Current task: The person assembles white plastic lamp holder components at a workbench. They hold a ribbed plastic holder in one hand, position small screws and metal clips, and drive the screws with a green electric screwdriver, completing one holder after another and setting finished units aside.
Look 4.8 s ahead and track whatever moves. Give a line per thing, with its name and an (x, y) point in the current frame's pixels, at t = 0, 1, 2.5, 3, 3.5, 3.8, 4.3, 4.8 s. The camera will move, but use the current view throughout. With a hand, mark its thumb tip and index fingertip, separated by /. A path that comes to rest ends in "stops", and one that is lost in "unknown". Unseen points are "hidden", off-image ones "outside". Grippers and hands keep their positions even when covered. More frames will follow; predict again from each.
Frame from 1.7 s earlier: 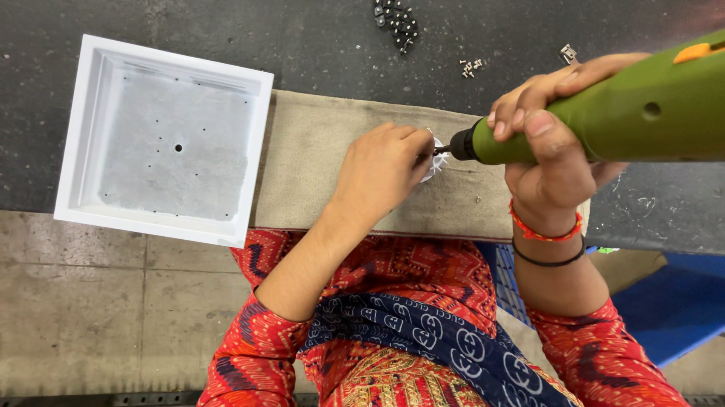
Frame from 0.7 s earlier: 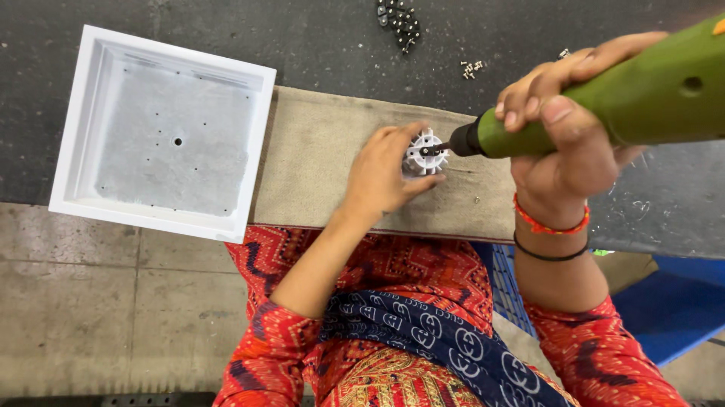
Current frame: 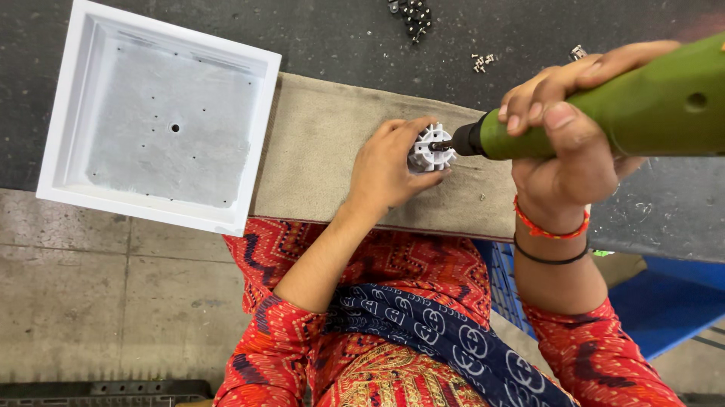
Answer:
green electric screwdriver: (600, 113) (650, 100) hidden hidden hidden hidden outside outside
white ribbed plastic lamp holder: (432, 150) (413, 150) (416, 143) (416, 143) (416, 143) (416, 143) (405, 140) (404, 142)
metal spring clip: (578, 52) (578, 52) (578, 52) (578, 52) (578, 52) (475, 80) (465, 106) (449, 148)
left hand: (444, 171)/(434, 119) (410, 175)/(420, 125) (146, 343)/(6, 248) unknown
right hand: (565, 104)/(596, 82) (609, 100)/(638, 74) unknown

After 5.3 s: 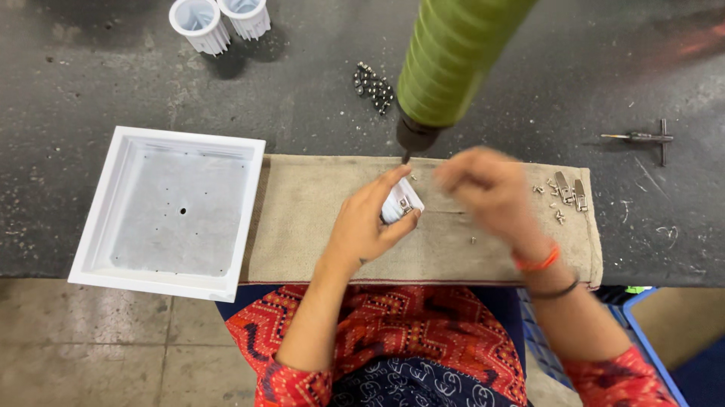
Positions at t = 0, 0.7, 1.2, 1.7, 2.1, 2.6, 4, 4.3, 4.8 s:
green electric screwdriver: (453, 59) (453, 59) (453, 59) (453, 59) (453, 59) hidden (497, 173) (499, 174) (507, 180)
white ribbed plastic lamp holder: (401, 203) (401, 203) (400, 204) (400, 207) (400, 205) (410, 203) (413, 202) (417, 203) (422, 204)
metal spring clip: (404, 206) (405, 207) (406, 203) (408, 203) (410, 203) (412, 203) (416, 205) (419, 205) (422, 207)
left hand: (414, 217)/(406, 167) (418, 216)/(405, 168) (419, 217)/(403, 168) (422, 221)/(405, 167) (423, 218)/(404, 168) (429, 210)/(405, 167) (434, 211)/(409, 167) (437, 212)/(412, 167) (443, 209)/(416, 168)
right hand: (451, 178)/(445, 172) (457, 104)/(442, 86) (431, 205)/(425, 191) (420, 209)/(416, 201) (424, 202)/(422, 194) unknown

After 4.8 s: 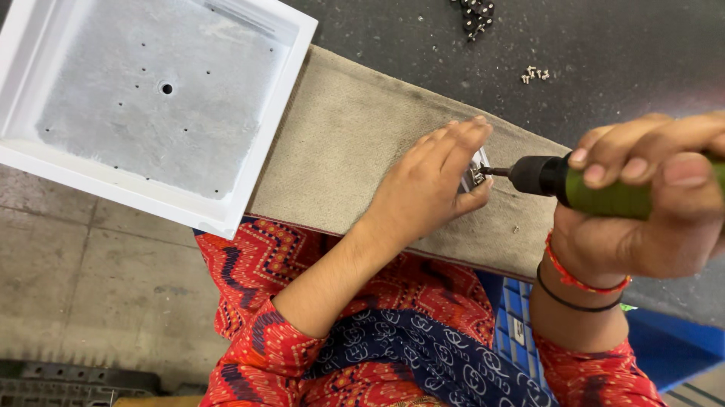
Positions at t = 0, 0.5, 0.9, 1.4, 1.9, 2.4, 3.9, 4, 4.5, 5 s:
green electric screwdriver: (623, 184) (638, 221) (655, 216) outside outside (708, 204) outside stops
white ribbed plastic lamp holder: (475, 170) (476, 179) (474, 179) (425, 203) (434, 180) (433, 189) (441, 167) (439, 165) (438, 163) (442, 169)
metal spring clip: (568, 172) (568, 172) hidden hidden hidden hidden (538, 167) (533, 159) (438, 162) (434, 162)
left hand: (492, 182)/(483, 125) (488, 194)/(480, 135) (488, 196)/(480, 136) (439, 226)/(419, 138) (445, 210)/(422, 182) (446, 218)/(423, 202) (445, 189)/(443, 122) (445, 188)/(437, 119) (442, 190)/(441, 122) (449, 193)/(463, 129)
right hand: (693, 168)/(688, 156) (670, 214)/(702, 185) (641, 201)/(687, 165) outside (605, 172)/(642, 148) (606, 197)/(641, 162) (546, 179)/(555, 163) (539, 176)/(549, 159) (447, 181)/(464, 163) (444, 181)/(454, 168)

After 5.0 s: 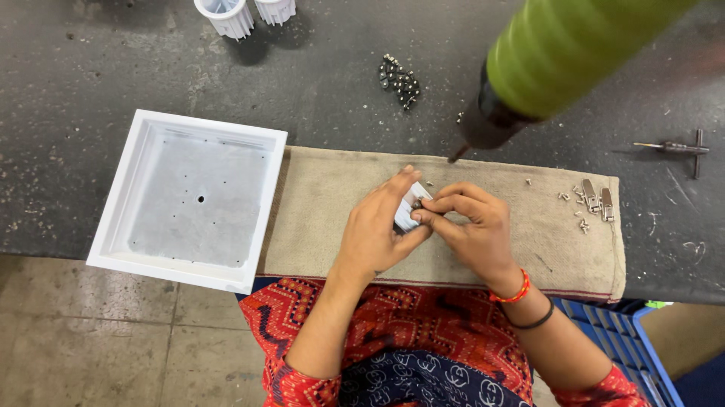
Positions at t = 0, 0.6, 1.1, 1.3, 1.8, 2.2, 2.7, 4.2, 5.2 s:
green electric screwdriver: (561, 59) (561, 59) (561, 59) (561, 59) (561, 59) (561, 59) (621, 79) (570, 197) outside
white ribbed plastic lamp holder: (411, 207) (414, 206) (419, 206) (413, 206) (421, 202) (424, 200) (428, 199) (445, 211) (420, 197)
metal spring clip: (419, 203) (417, 207) (422, 208) (421, 204) (425, 203) (428, 202) (431, 201) (445, 211) (423, 194)
left hand: (427, 226)/(415, 171) (428, 218)/(416, 171) (431, 219)/(419, 170) (429, 220)/(418, 170) (436, 219)/(423, 166) (438, 217)/(424, 165) (443, 211)/(424, 164) (457, 222)/(435, 177) (437, 216)/(408, 165)
right hand: (421, 216)/(427, 204) (477, 108)/(469, 103) (466, 157)/(465, 147) (432, 209)/(427, 199) (450, 210)/(428, 199) (453, 208)/(432, 199) (609, 89)/(633, 55) (561, 182)/(591, 160) (464, 189)/(480, 159)

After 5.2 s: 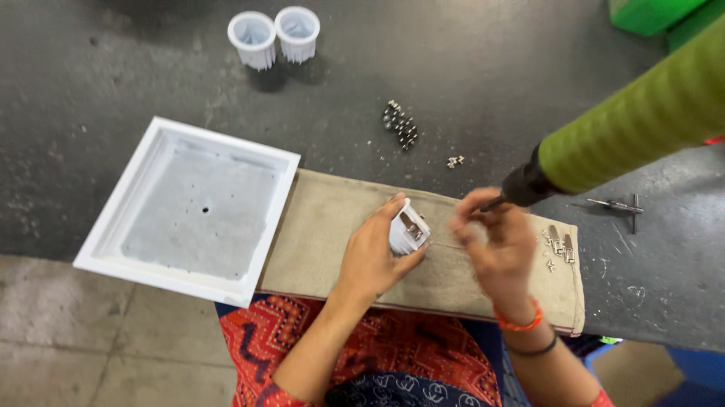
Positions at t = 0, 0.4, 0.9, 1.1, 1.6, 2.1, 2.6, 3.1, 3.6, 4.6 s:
green electric screwdriver: (629, 124) (629, 124) (629, 124) (629, 124) (629, 124) (629, 124) (629, 124) (596, 124) (548, 205) (541, 200)
white ribbed plastic lamp holder: (408, 230) (412, 232) (562, 53) (542, 65) (533, 64) stops
white ribbed plastic lamp holder: (253, 40) (253, 40) (253, 40) (255, 43) (277, 166) (381, 243) (399, 243) (405, 240) stops
pair of metal spring clips: (562, 244) (562, 244) (562, 244) (562, 244) (562, 244) (546, 245) (521, 218) (483, 177) stops
left hand: (422, 248)/(401, 199) (424, 250)/(413, 202) (316, 81)/(295, 44) (303, 66)/(280, 15) (267, 147)/(273, 157) (348, 241)/(357, 221) (410, 261)/(394, 214) (420, 231)/(389, 194) (385, 157)/(388, 146) (379, 161)/(375, 156)
right hand: (451, 224)/(466, 199) (417, 246)/(435, 222) (535, 36)/(568, 34) (508, 55)/(538, 45) (579, 230)/(578, 213) (542, 253)/(548, 241) (536, 166)/(543, 158) (558, 143)/(567, 106) (511, 202)/(531, 186) (500, 194)/(525, 181)

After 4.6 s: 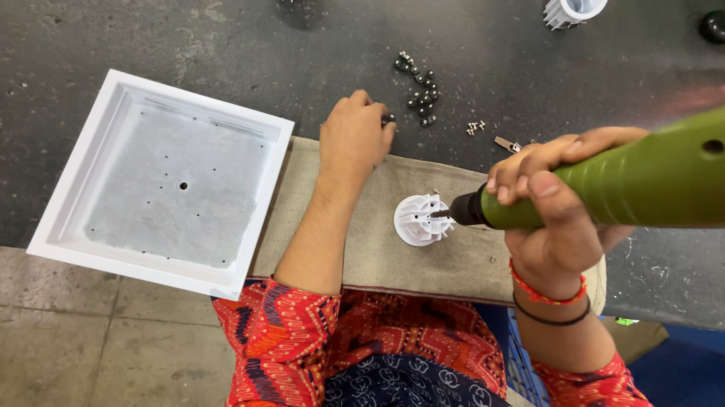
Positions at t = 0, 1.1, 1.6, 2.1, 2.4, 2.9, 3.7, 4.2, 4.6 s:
green electric screwdriver: (606, 183) (629, 186) (620, 191) (605, 199) (599, 198) (602, 182) (597, 189) (621, 175) (640, 166)
white ribbed plastic lamp holder: (424, 219) (437, 224) (436, 227) (435, 226) (434, 227) (438, 224) (440, 219) (445, 220) (446, 223)
small black clamp with screws: (387, 118) (442, 216) (441, 223) (437, 221) (435, 222) hidden hidden hidden hidden
left hand: (389, 124)/(384, 118) (431, 226)/(436, 212) (427, 234)/(431, 217) (428, 236)/(428, 225) (431, 227)/(427, 223) (436, 223)/(431, 219) (439, 223)/(432, 221) (436, 221)/(433, 209) (438, 223)/(432, 208)
right hand: (547, 172)/(581, 157) (586, 168)/(623, 155) (579, 172)/(618, 158) (563, 182)/(601, 168) (549, 179)/(589, 165) (533, 173)/(569, 157) (531, 174)/(569, 160) (590, 161)/(623, 146) (602, 172)/(639, 133)

